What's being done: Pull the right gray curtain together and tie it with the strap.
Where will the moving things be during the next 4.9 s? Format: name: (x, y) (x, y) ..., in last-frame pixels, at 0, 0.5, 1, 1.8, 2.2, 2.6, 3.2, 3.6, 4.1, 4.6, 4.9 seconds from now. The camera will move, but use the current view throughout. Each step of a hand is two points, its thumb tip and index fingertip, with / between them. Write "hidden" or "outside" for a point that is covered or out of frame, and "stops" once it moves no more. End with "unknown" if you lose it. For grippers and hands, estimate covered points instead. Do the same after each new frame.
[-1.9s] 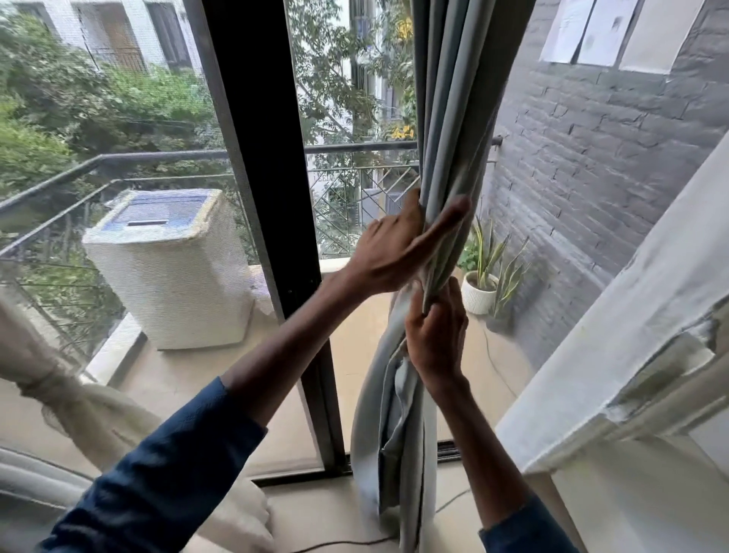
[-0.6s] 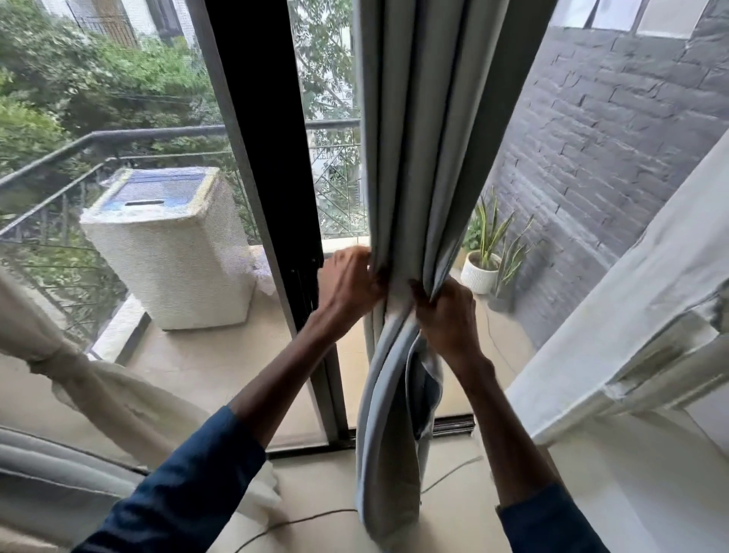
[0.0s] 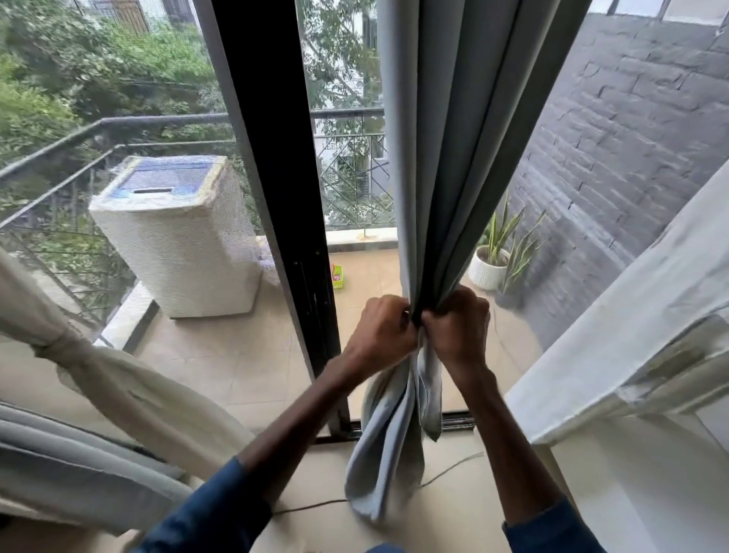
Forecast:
gray curtain: (424, 262) (415, 232) (411, 239) (398, 234) (380, 231) (387, 245) (385, 244) (395, 240) (393, 231) (384, 232) (373, 233)
gray curtain strap: (429, 393) (429, 393) (429, 393) (349, 373) (368, 337) (399, 325) (372, 323) (382, 316) (352, 323) (347, 330) (373, 322)
left hand: (407, 318)/(396, 331) (424, 274)/(408, 281) (396, 271)/(380, 279) (385, 283)/(373, 273) (361, 285)/(352, 276) (372, 294)/(358, 295) (374, 303)/(372, 289) (383, 288)/(363, 289) (386, 270)/(376, 270) (379, 267)/(368, 268) (377, 277)/(359, 280)
right hand: (426, 306)/(437, 311) (408, 312)/(404, 294) (436, 290)/(432, 299) (357, 327)/(366, 328) (372, 342)/(391, 362) (417, 319)/(416, 314) (392, 299)/(394, 291) (387, 307)/(385, 307) (345, 317)/(355, 324) (334, 349)/(360, 359) (389, 331)/(395, 343)

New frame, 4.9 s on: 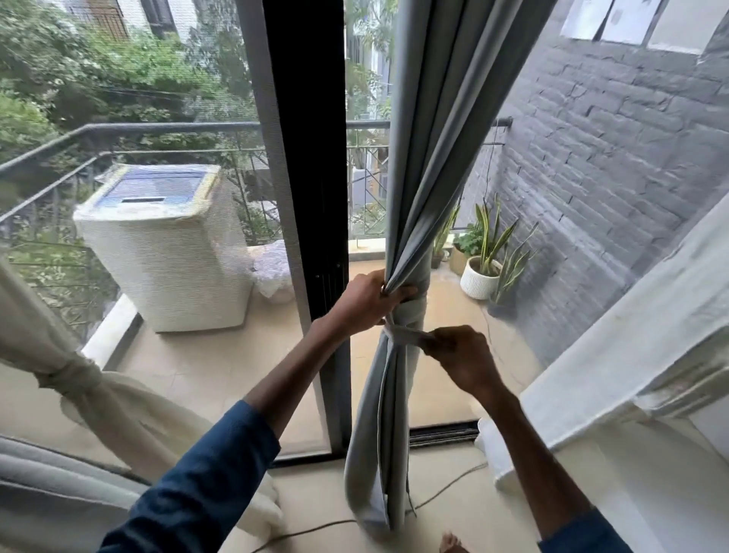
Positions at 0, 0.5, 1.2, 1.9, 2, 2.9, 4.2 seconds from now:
gray curtain: (410, 245) (423, 235) (426, 227) (422, 232) (411, 233) (424, 232) (407, 241)
gray curtain strap: (408, 336) (433, 328) (417, 320) (417, 319) (409, 314) (417, 317) (399, 323)
left hand: (415, 290)/(395, 293) (420, 278)/(409, 279) (418, 270)/(411, 285) (412, 279)/(407, 290) (412, 272)/(401, 285) (409, 282)/(404, 288) (407, 284)/(393, 299)
right hand: (424, 345)/(432, 357) (482, 327)/(477, 322) (440, 294)/(427, 278) (439, 285)/(425, 276) (428, 292)/(418, 275) (437, 290)/(429, 291) (400, 315)/(411, 323)

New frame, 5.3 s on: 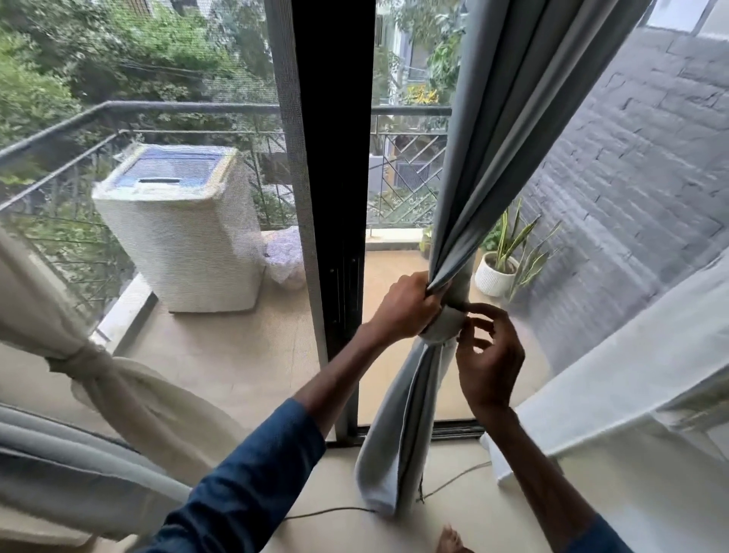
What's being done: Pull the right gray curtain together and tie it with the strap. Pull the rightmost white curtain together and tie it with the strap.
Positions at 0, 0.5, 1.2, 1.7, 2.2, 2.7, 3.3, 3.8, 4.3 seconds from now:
gray curtain: (458, 245) (430, 244) (451, 258) (488, 257) (557, 223) stops
gray curtain strap: (444, 324) (423, 318) (443, 323) (468, 339) (495, 354) (524, 371) hidden hidden hidden
left hand: (447, 280)/(431, 301) (423, 275)/(404, 296) (437, 296)/(419, 296) (474, 318)/(422, 342) (535, 347)/(527, 358) outside outside unknown
right hand: (469, 323)/(473, 309) (443, 325)/(434, 315) (437, 350)/(435, 346) (477, 359)/(477, 353) (558, 363)/(554, 352) outside outside unknown

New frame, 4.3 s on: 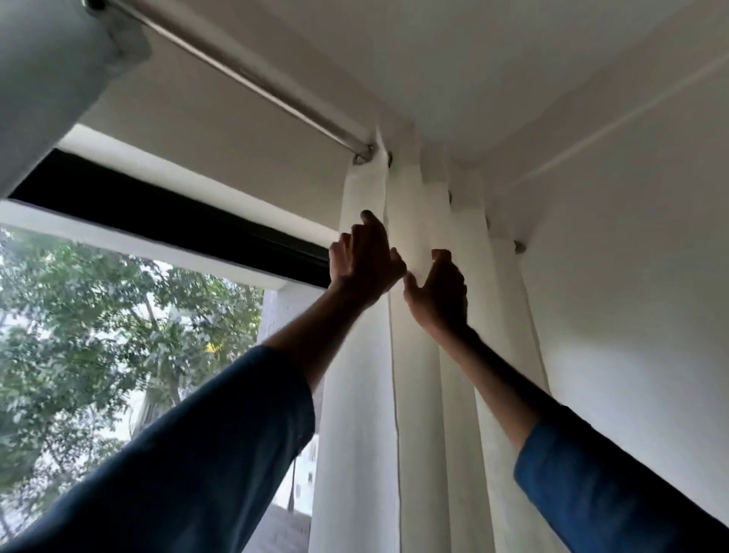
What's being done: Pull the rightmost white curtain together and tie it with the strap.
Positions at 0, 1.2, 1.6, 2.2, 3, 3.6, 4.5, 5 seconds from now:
white sheer curtain: (404, 342) (317, 297) (315, 315) (321, 325) (338, 322) (300, 321) (333, 324) (348, 323)
left hand: (393, 247)/(368, 227) (224, 135)/(241, 108) (261, 128)/(260, 134) (292, 179)/(272, 157) (296, 174)/(291, 161) (259, 155)/(284, 150) (296, 195)/(285, 193) (295, 197)/(285, 195)
right hand: (407, 271)/(435, 253) (382, 217)/(388, 206) (263, 153)/(271, 138) (285, 189)/(285, 204) (388, 241)/(390, 233) (297, 202)/(303, 207) (379, 242)/(377, 234) (419, 260)/(439, 264)

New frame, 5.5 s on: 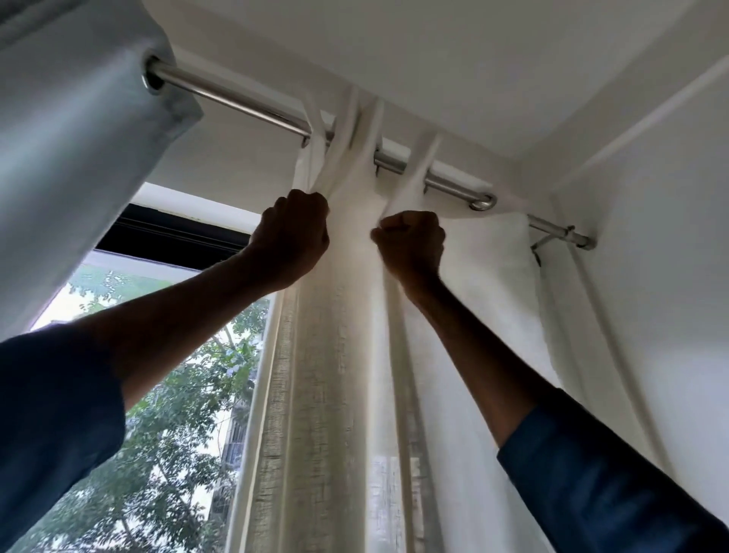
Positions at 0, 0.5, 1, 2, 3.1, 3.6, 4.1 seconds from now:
white sheer curtain: (364, 331) (352, 339) (348, 350) (377, 342) (321, 342) (315, 359) (314, 388)
left hand: (320, 213)/(312, 214) (313, 204)/(317, 198) (315, 234)/(336, 245) (335, 238)/(339, 229) (330, 280)/(317, 263) (311, 324)/(298, 328) (318, 321)/(303, 314)
right hand: (379, 234)/(379, 226) (343, 232)/(339, 230) (340, 228)/(345, 240) (437, 249)/(473, 263) (340, 283)/(339, 286) (326, 354)/(325, 364) (331, 365)/(317, 355)

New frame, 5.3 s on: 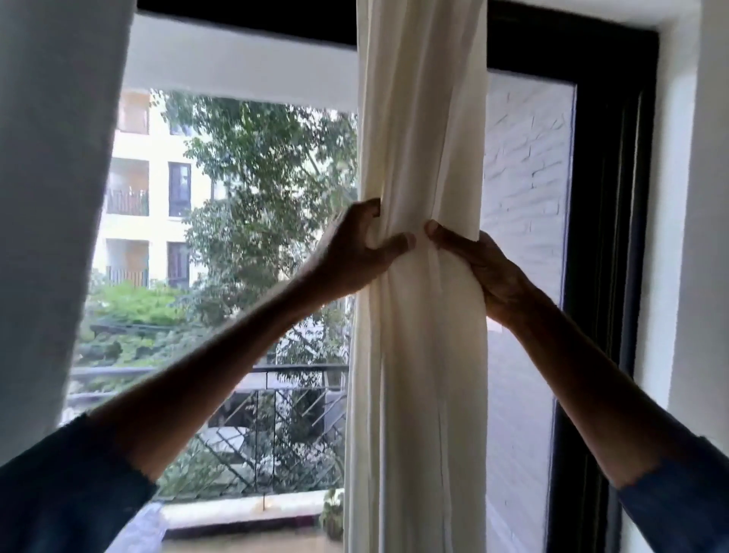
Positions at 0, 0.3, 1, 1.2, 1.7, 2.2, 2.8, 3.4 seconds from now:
white sheer curtain: (419, 279) (420, 384) outside outside outside outside outside outside
left hand: (411, 237)/(398, 221) (415, 353)/(385, 361) outside outside outside outside outside outside
right hand: (429, 227)/(418, 226) (419, 353)/(417, 350) outside outside outside outside outside outside

